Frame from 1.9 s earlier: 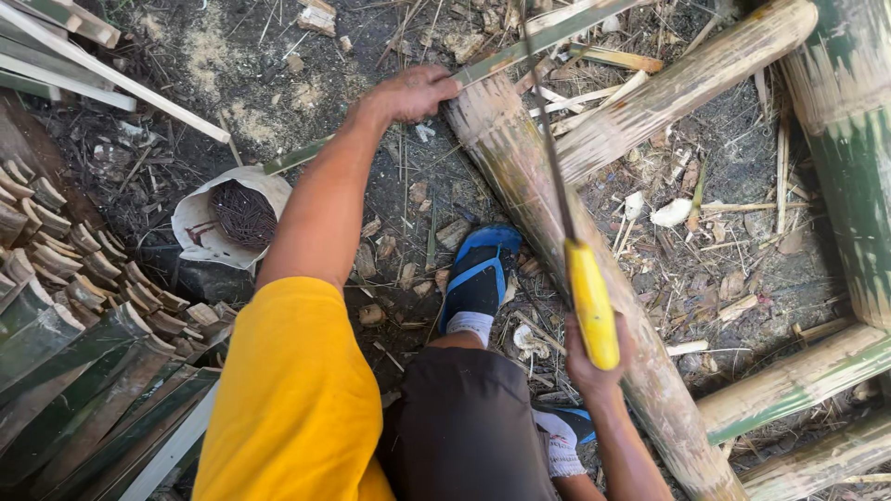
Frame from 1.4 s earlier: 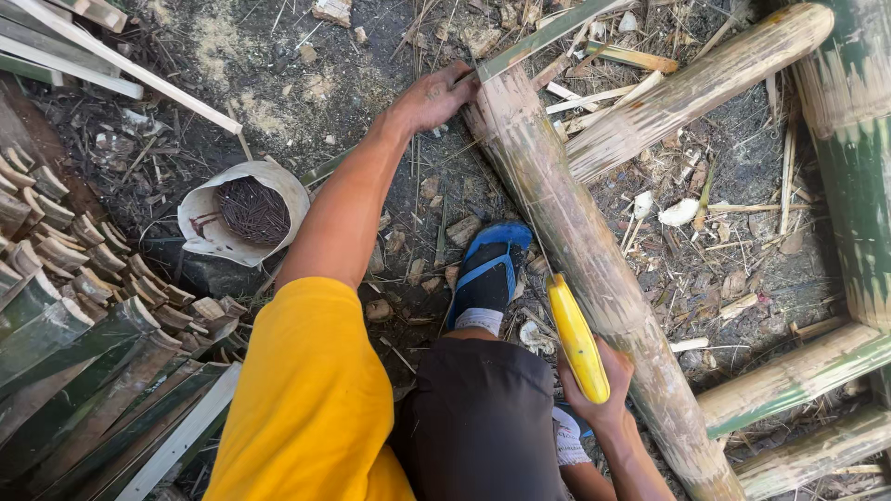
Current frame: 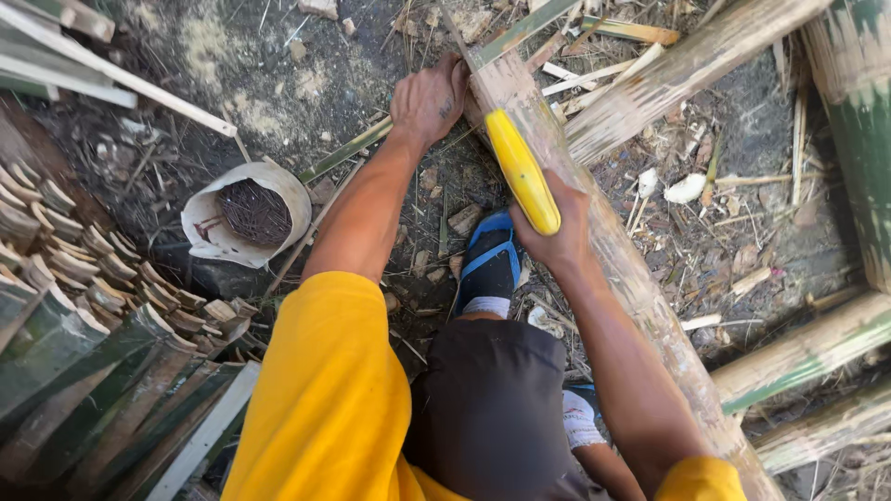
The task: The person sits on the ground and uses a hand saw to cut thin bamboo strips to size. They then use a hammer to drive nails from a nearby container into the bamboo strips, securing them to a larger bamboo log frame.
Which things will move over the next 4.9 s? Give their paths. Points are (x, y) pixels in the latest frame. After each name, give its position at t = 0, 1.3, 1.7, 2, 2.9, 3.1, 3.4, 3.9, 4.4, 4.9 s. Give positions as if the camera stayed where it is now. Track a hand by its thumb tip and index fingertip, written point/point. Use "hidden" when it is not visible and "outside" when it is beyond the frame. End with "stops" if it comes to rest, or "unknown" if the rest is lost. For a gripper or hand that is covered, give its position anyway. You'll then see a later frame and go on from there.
hand saw with yellow handle: (494, 118) (549, 240) (490, 112) (522, 192) (577, 191) (616, 197) (618, 207) (541, 232) (554, 264) (538, 248)
thin green bamboo strip: (425, 97) (417, 101) (421, 98) (375, 125) (300, 14) (412, 139) (377, 107) (387, 116) stops
left hand: (459, 66)/(450, 75) (450, 62)/(442, 65) (457, 63)/(452, 59) (447, 52)/(451, 73) (314, 14)/outside (485, 147)/(472, 107) (454, 80)/(420, 23) (441, 76)/(438, 55) (436, 66)/(439, 79) (429, 64)/(429, 60)
right hand: (517, 216)/(532, 197) (570, 316)/(577, 306) (519, 200)/(528, 193) (535, 257)/(541, 249) (582, 280)/(586, 275) (606, 288)/(609, 284) (612, 294)/(614, 293) (563, 309)/(571, 298) (575, 340)/(583, 329) (559, 330)/(563, 318)

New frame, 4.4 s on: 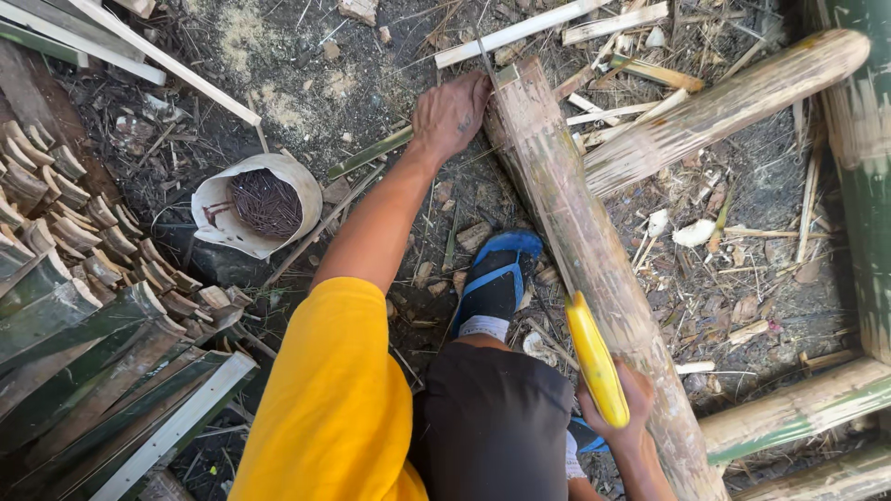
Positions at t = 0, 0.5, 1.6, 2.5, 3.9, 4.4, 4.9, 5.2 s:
hand saw with yellow handle: (571, 292) (557, 275) (584, 239) (552, 254) (544, 238) (532, 129) (567, 246) (550, 256)
thin green bamboo strip: (418, 128) (417, 124) (413, 123) (506, 92) (493, 82) (508, 79) (407, 123) (416, 131)
left hand: (481, 76)/(480, 89) (473, 73)/(473, 68) (422, 103)/(422, 80) (490, 93)/(468, 131) (484, 78)/(456, 116) (502, 82)/(482, 103) (425, 106)/(423, 94) (432, 117)/(435, 106)
right hand: (582, 372)/(592, 363) (567, 359)/(573, 349) (589, 315)/(600, 308) (559, 326)/(564, 320) (555, 311)/(560, 302) (538, 207)/(549, 205) (569, 319)/(577, 310) (558, 322)/(565, 317)

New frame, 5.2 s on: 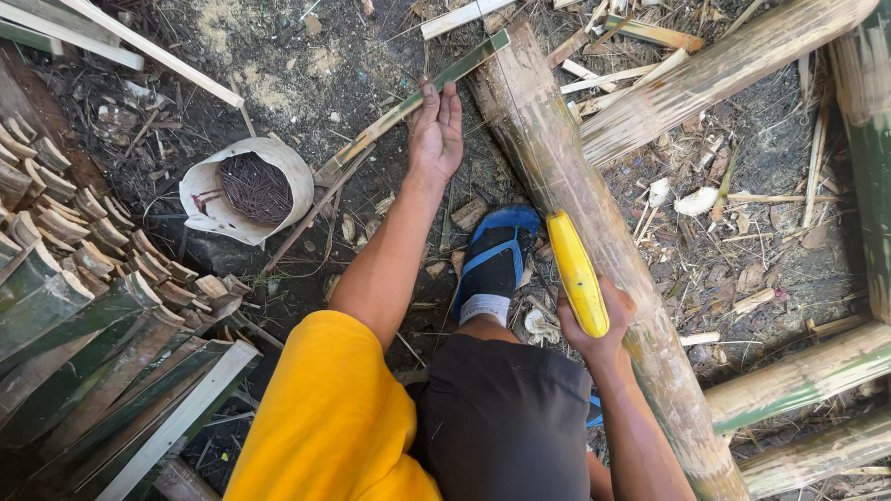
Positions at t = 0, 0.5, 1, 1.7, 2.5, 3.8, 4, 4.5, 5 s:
hand saw with yellow handle: (554, 216) (554, 210) (533, 177) (560, 244) (791, 164) (808, 12) stops
claw hammer: hidden hidden hidden hidden outside (663, 460) (663, 441) (663, 363) (662, 165)
white plastic container of nails: (246, 191) (246, 191) (246, 191) (246, 191) (246, 191) hidden hidden (251, 158) (221, 97)
thin green bamboo strip: (414, 104) (418, 104) (420, 116) (413, 114) (438, 117) (521, 152) (548, 137) (602, 142) (602, 142)
left hand: (428, 89)/(432, 78) (482, 50)/(481, 40) (478, 57)/(476, 48) (472, 51)/(470, 56) (474, 134)/(500, 114) (607, 254)/(629, 241) (630, 211)/(660, 193) (401, 62)/(381, 69) (292, 125)/(286, 117)
right hand: (566, 289)/(572, 282) (566, 289)/(573, 286) (547, 268)/(563, 265) (573, 332)/(576, 316) (747, 220)/(759, 221) (635, 440)/(645, 460) (656, 440)/(667, 466) (778, 383)/(808, 402) (638, 199)/(661, 190)

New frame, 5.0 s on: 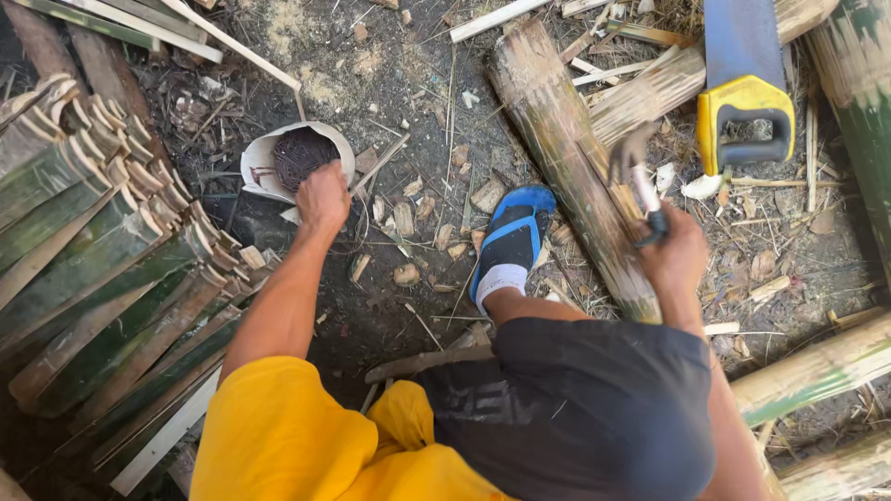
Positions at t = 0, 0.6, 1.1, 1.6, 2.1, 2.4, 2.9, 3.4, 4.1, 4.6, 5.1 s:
claw hammer: (642, 181) (586, 85) (610, 101) (626, 132) (628, 116) (619, 77) (594, 73) (605, 88) (635, 119) (608, 60) (610, 64)
white plastic container of nails: (297, 160) (412, 150) (419, 142) stops
thin green bamboo strip: (613, 195) (613, 195) (613, 195) (613, 195) (570, 129) (570, 126) (569, 135) (573, 133) (563, 106) (533, 74) (540, 78)
left hand: (345, 181)/(341, 175) (426, 148)/(426, 148) (421, 172)/(420, 177) (462, 122)/(461, 109) (553, 66)/(557, 62) (550, 63)/(554, 56) (547, 69)/(551, 61) (553, 69)/(555, 63) (440, 159)/(436, 166) (437, 163)/(433, 172) (473, 129)/(486, 116)
right hand: (637, 223)/(656, 214) (580, 136)/(593, 120) (584, 156)/(602, 143) (593, 181)/(608, 176) (613, 168)/(611, 167) (610, 138)/(610, 135) (591, 139)/(600, 130) (586, 138)/(595, 136) (607, 161)/(622, 164) (583, 115)/(604, 112) (580, 118)/(604, 115)

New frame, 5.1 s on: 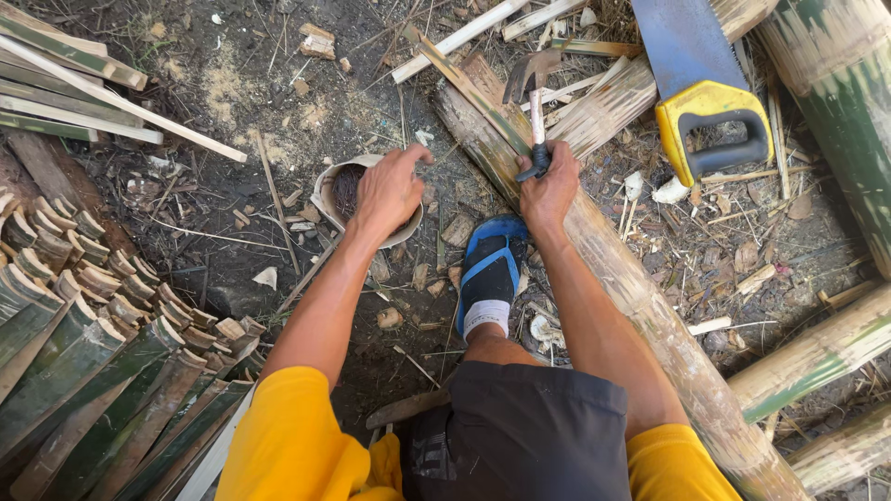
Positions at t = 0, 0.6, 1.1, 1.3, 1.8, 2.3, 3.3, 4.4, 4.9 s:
claw hammer: (536, 111) (534, 112) (545, 118) (540, 133) (520, 139) (533, 126) (573, 161) (575, 165) (600, 205)
left hand: (410, 180)/(423, 165) (489, 103)/(496, 98) (488, 107)/(494, 101) (489, 108)/(493, 100) (488, 110)/(493, 104) (488, 111)/(494, 105) (398, 206)/(383, 197) (555, 177)/(555, 171) (557, 184)/(556, 177)
right hand: (521, 156)/(543, 152) (521, 158)/(543, 150) (532, 163)/(549, 151) (533, 183)/(544, 164) (527, 168)/(541, 170) (530, 177)/(542, 176) (553, 197)/(568, 198) (555, 198)/(570, 197) (596, 249)/(594, 238)

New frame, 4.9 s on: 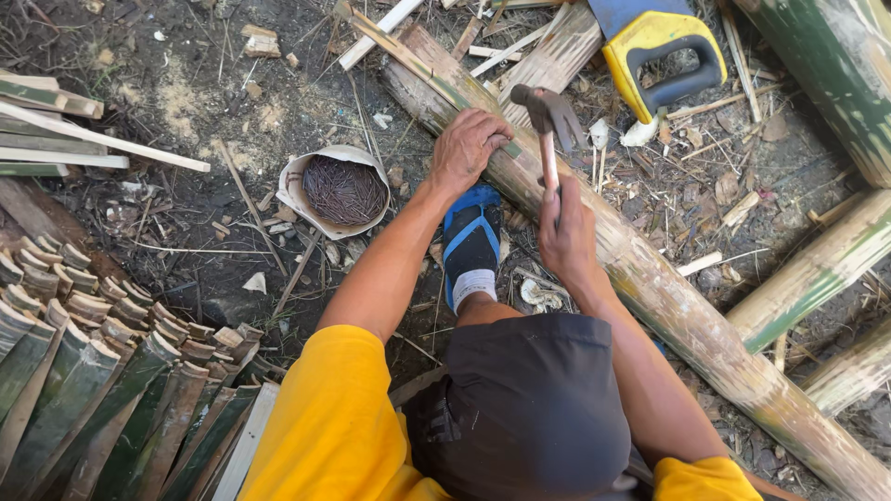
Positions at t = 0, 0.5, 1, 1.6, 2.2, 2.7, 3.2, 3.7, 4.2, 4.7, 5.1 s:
hand saw with yellow handle: (651, 39) (651, 39) (651, 39) (651, 39) (706, 156) (826, 294) (832, 272) stops
claw hammer: (547, 150) (548, 186) (542, 167) (603, 53) (699, 213) (792, 317) (749, 162) (749, 9) (703, 19) (674, 104) (572, 178)
thin green bamboo strip: (434, 84) (430, 85) (427, 85) (432, 75) (479, 2) (630, 47) (632, 38) (640, 32) (635, 35) (631, 40) (602, 75)
left hand: (506, 140)/(504, 134) (507, 143)/(505, 135) (501, 145)/(500, 137) (499, 155)/(506, 131) (516, 120)/(535, 122) (557, 123)/(549, 117) (541, 127)/(539, 125) (542, 133)/(531, 131) (533, 133)/(538, 132) (547, 122)/(563, 128) (580, 103)/(611, 12)
right hand: (551, 195)/(549, 185) (543, 213)/(552, 207) (542, 210)/(552, 205) (623, 106)/(632, 80) (680, 220)/(685, 228) (742, 329)/(772, 326) (717, 177)/(729, 171) (735, 21)/(729, 29) (690, 37)/(687, 49) (657, 127)/(650, 138) (569, 201)/(577, 192)

